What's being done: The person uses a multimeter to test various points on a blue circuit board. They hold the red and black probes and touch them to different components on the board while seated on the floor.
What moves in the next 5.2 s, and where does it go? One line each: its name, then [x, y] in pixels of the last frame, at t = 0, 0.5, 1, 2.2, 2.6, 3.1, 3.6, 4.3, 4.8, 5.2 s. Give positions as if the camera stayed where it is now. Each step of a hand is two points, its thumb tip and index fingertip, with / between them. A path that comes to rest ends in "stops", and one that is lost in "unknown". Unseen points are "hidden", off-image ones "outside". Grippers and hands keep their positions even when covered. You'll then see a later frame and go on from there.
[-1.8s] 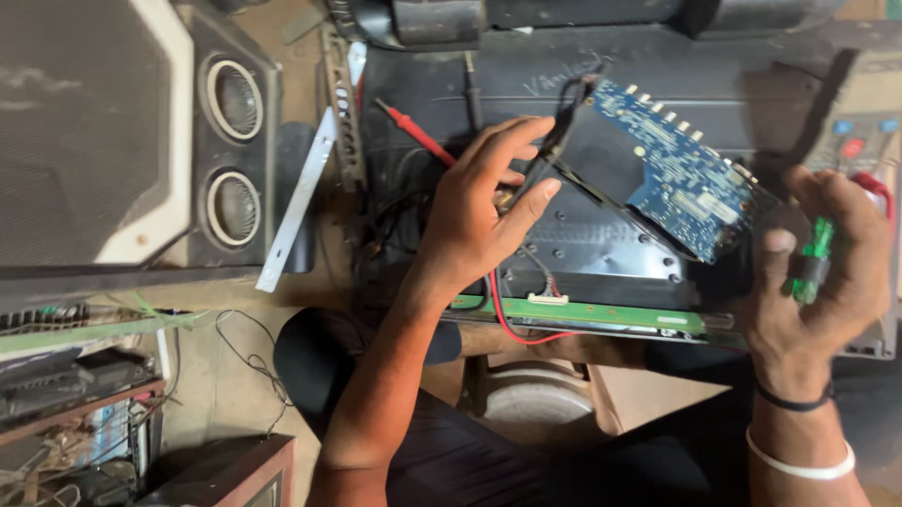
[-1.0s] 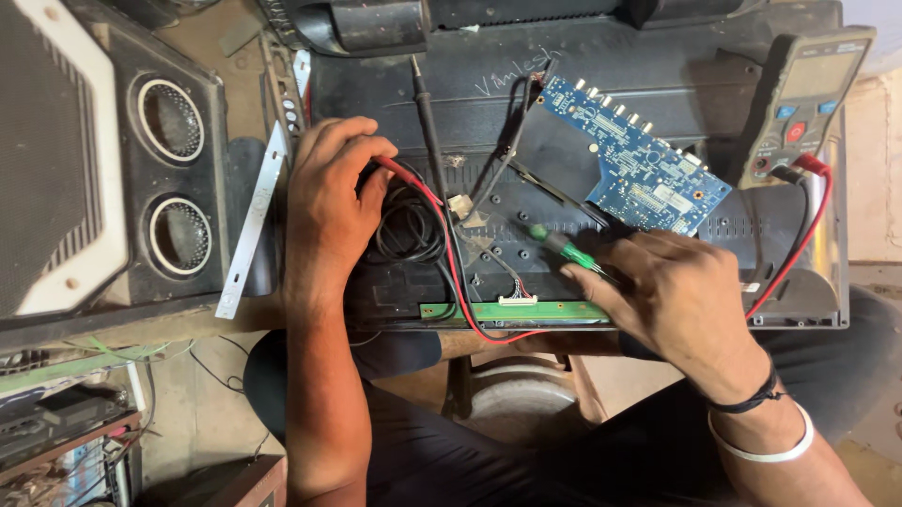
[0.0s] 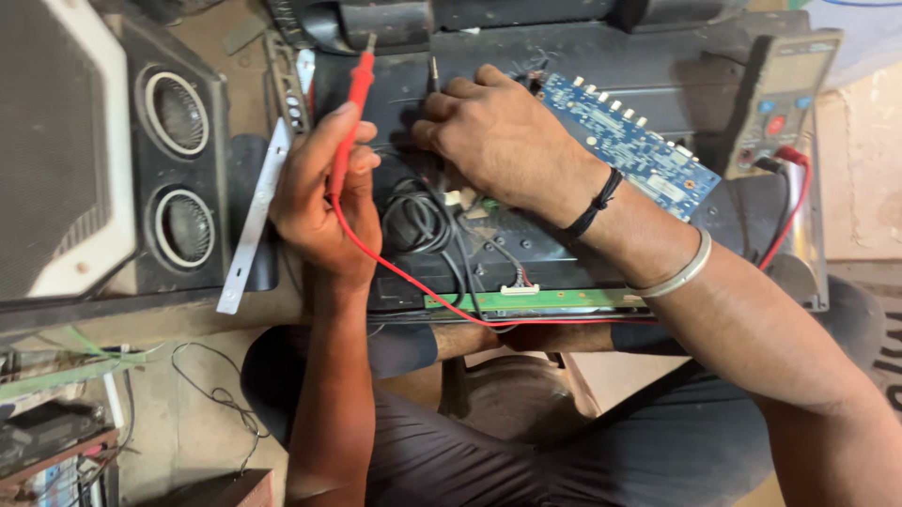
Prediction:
red multimeter probe: [351, 120] [439, 109] [615, 193] [587, 202] [582, 203] [584, 201] [580, 202] [576, 200] stops
black multimeter probe: [437, 106] [873, 212] [785, 260] [794, 253] [791, 251] [782, 253] [777, 252] [777, 256] stops
left hand: [363, 149]/[344, 110] [437, 141]/[420, 105] [578, 225]/[589, 197] [560, 216]/[561, 201] [561, 219]/[559, 204] [564, 217]/[563, 204] [562, 219]/[560, 208] [558, 213]/[556, 200] stops
right hand: [444, 160]/[423, 140] [822, 221]/[866, 223] [734, 269]/[750, 258] [724, 254]/[712, 239] [720, 250]/[710, 235] [715, 252]/[704, 235] [714, 256]/[703, 237] stops

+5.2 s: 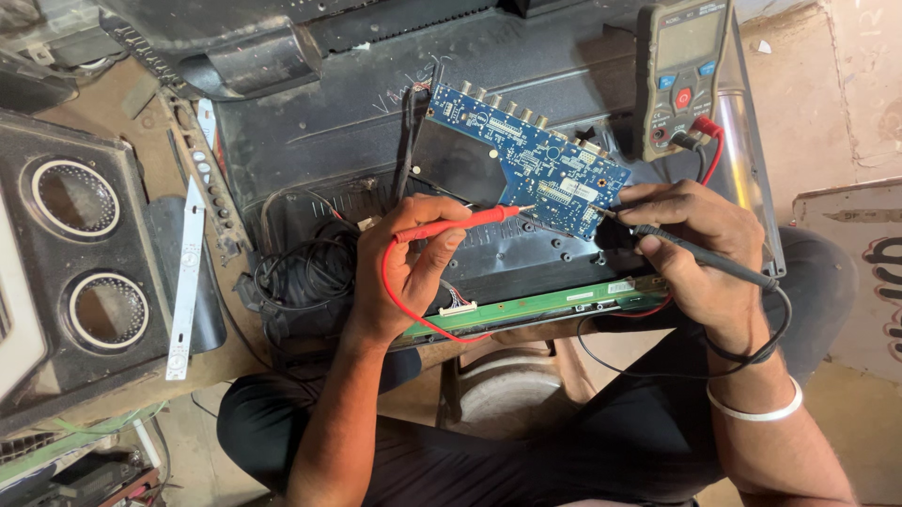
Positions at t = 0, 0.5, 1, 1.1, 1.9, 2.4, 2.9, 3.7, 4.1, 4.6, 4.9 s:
blue circuit board: [521, 161] [521, 161] [511, 157] [510, 163] [516, 169] [516, 196] [517, 170] [519, 157] [516, 158] [476, 222] [446, 220]
red multimeter probe: [461, 221] [342, 194] [347, 185] [335, 182] [336, 180] [321, 187] [346, 176] [338, 176] [333, 174] [334, 180] [313, 185]
black multimeter probe: [693, 251] [695, 206] [651, 205] [661, 202] [678, 202] [689, 223] [689, 207] [695, 187] [690, 201] [621, 309] [523, 348]
left hand: [460, 230]/[461, 215] [376, 208]/[366, 145] [396, 197]/[385, 146] [382, 202]/[375, 147] [407, 201]/[409, 172] [416, 216]/[397, 212] [429, 194]/[411, 180] [419, 202]/[408, 189] [416, 203]/[403, 192] [360, 198]/[366, 188] [397, 195]/[369, 185]
right hand: [650, 242]/[633, 214] [686, 212]/[683, 155] [582, 201]/[635, 182] [587, 202]/[637, 193] [617, 193]/[655, 177] [632, 205]/[667, 209] [633, 189]/[665, 187] [635, 175]/[663, 169] [631, 189]/[660, 191] [565, 307]/[591, 320] [512, 363]/[499, 354]

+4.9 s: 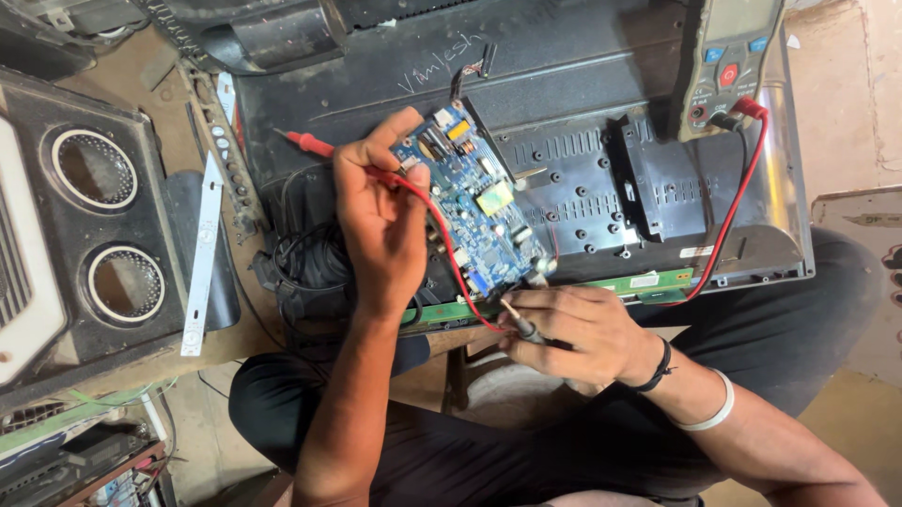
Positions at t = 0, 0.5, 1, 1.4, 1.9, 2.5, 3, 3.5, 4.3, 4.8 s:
blue circuit board: [472, 201] [466, 206] [451, 207] [460, 198] [468, 198] [470, 202] [469, 208] [463, 207] stops
red multimeter probe: [338, 155] [342, 145] [364, 146] [409, 131] [413, 132] [419, 134] [416, 133] [410, 131] [415, 135] [347, 165]
black multimeter probe: [543, 338] [581, 282] [572, 276] [574, 274] [574, 274] [576, 271] [588, 272] [630, 287] [629, 304] [625, 303]
left hand: [424, 171]/[396, 159] [410, 186]/[408, 165] [490, 188]/[437, 176] [515, 207]/[465, 201] [516, 211]/[466, 198] [515, 206]/[466, 198] [511, 206]/[467, 194] [513, 205]/[468, 194] [516, 212]/[473, 193] [422, 290]/[429, 200]
right hand: [530, 352]/[518, 342] [569, 292]/[552, 274] [554, 278]/[545, 270] [557, 282]/[552, 272] [564, 281]/[557, 270] [570, 275]/[560, 266] [571, 276]/[571, 265] [632, 305]/[605, 226] [569, 288]/[565, 267] [564, 281]/[563, 263]

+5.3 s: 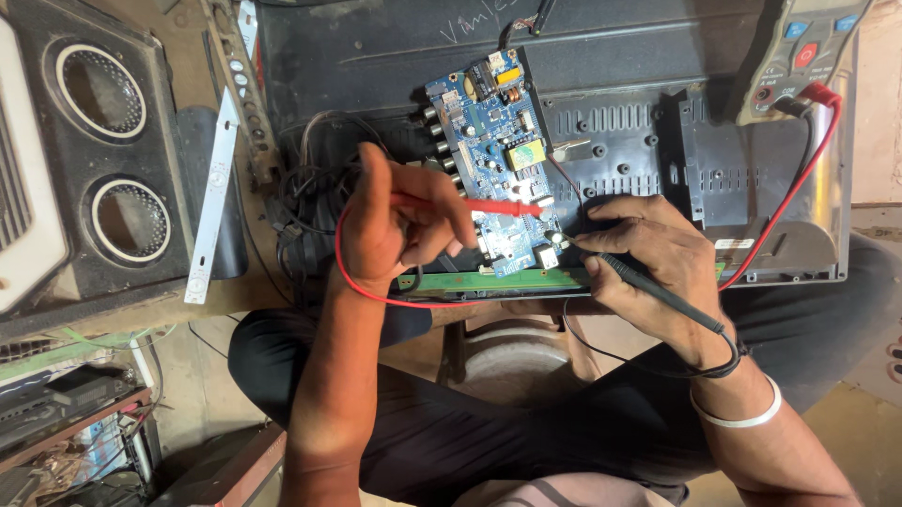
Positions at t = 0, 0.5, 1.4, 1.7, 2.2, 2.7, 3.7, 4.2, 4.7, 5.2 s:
red multimeter probe: [472, 206] [490, 233] [507, 248] [511, 245] [494, 227] [449, 182] [425, 169] [421, 175] [428, 167] [439, 171]
left hand: [355, 148]/[463, 236] [440, 256]/[438, 297] [497, 264]/[466, 298] [491, 260]/[459, 298] [520, 241]/[522, 208] [483, 182]/[482, 173] [459, 164]/[463, 165] [437, 169]/[471, 154] [429, 164]/[471, 146] [450, 168]/[478, 153]

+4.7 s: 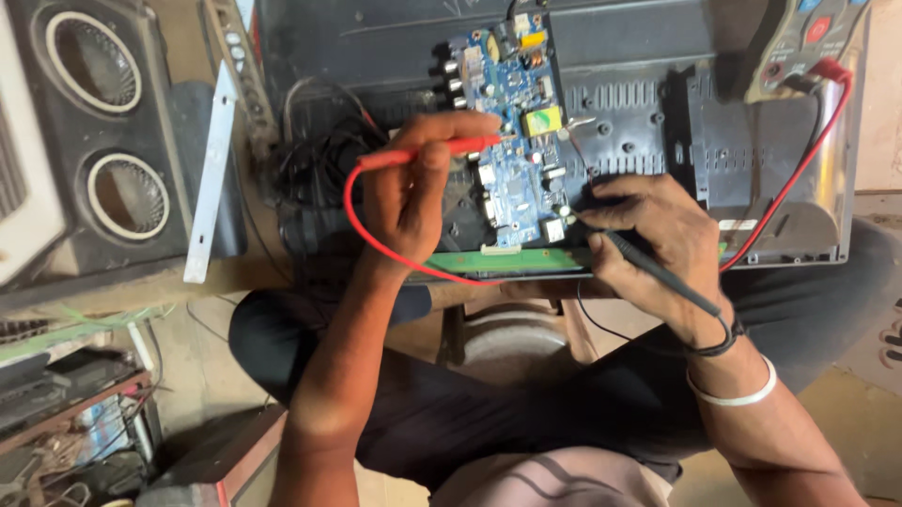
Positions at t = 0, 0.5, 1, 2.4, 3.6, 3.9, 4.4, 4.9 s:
red multimeter probe: [433, 151] [443, 155] [445, 158] [467, 163] [477, 172] [480, 171] [473, 163] [484, 155]
black multimeter probe: [651, 266] [652, 269] [652, 270] [648, 245] [647, 253] stops
left hand: [435, 147]/[477, 130] [455, 151]/[483, 137] [461, 156]/[486, 142] [513, 159]/[512, 141] [524, 179]/[526, 164] [526, 181]/[527, 163] [520, 179]/[517, 162] [518, 177]/[506, 168]
right hand: [595, 235]/[596, 214] [592, 237]/[596, 216] [594, 239]/[596, 218] [610, 240]/[616, 208] [593, 246]/[593, 222] stops

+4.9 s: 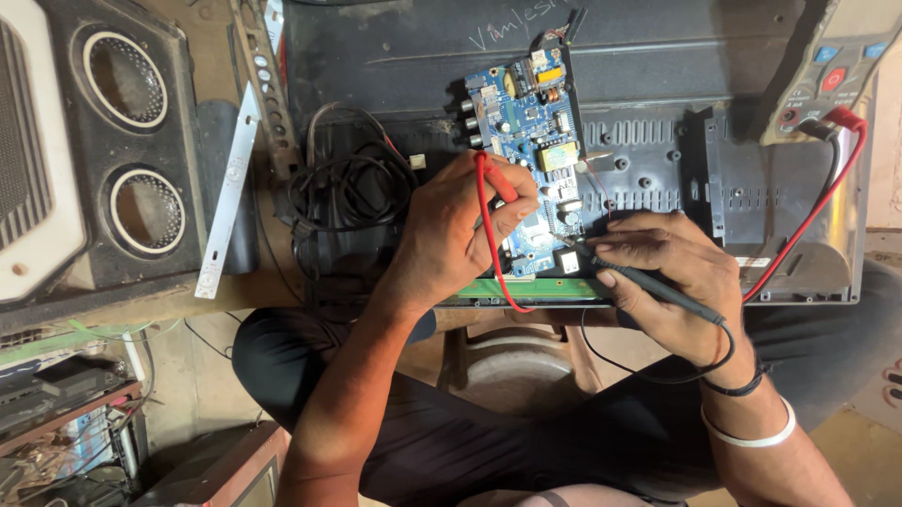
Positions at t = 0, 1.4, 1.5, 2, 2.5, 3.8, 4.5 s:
red multimeter probe: [499, 182] [498, 183] [500, 181] [497, 181] [493, 180] [512, 214] [513, 212]
left hand: [531, 205]/[520, 194] [533, 203]/[525, 192] [533, 203]/[524, 190] [531, 203]/[523, 193] [533, 208]/[524, 195] [539, 243]/[530, 233] [541, 241]/[531, 234]

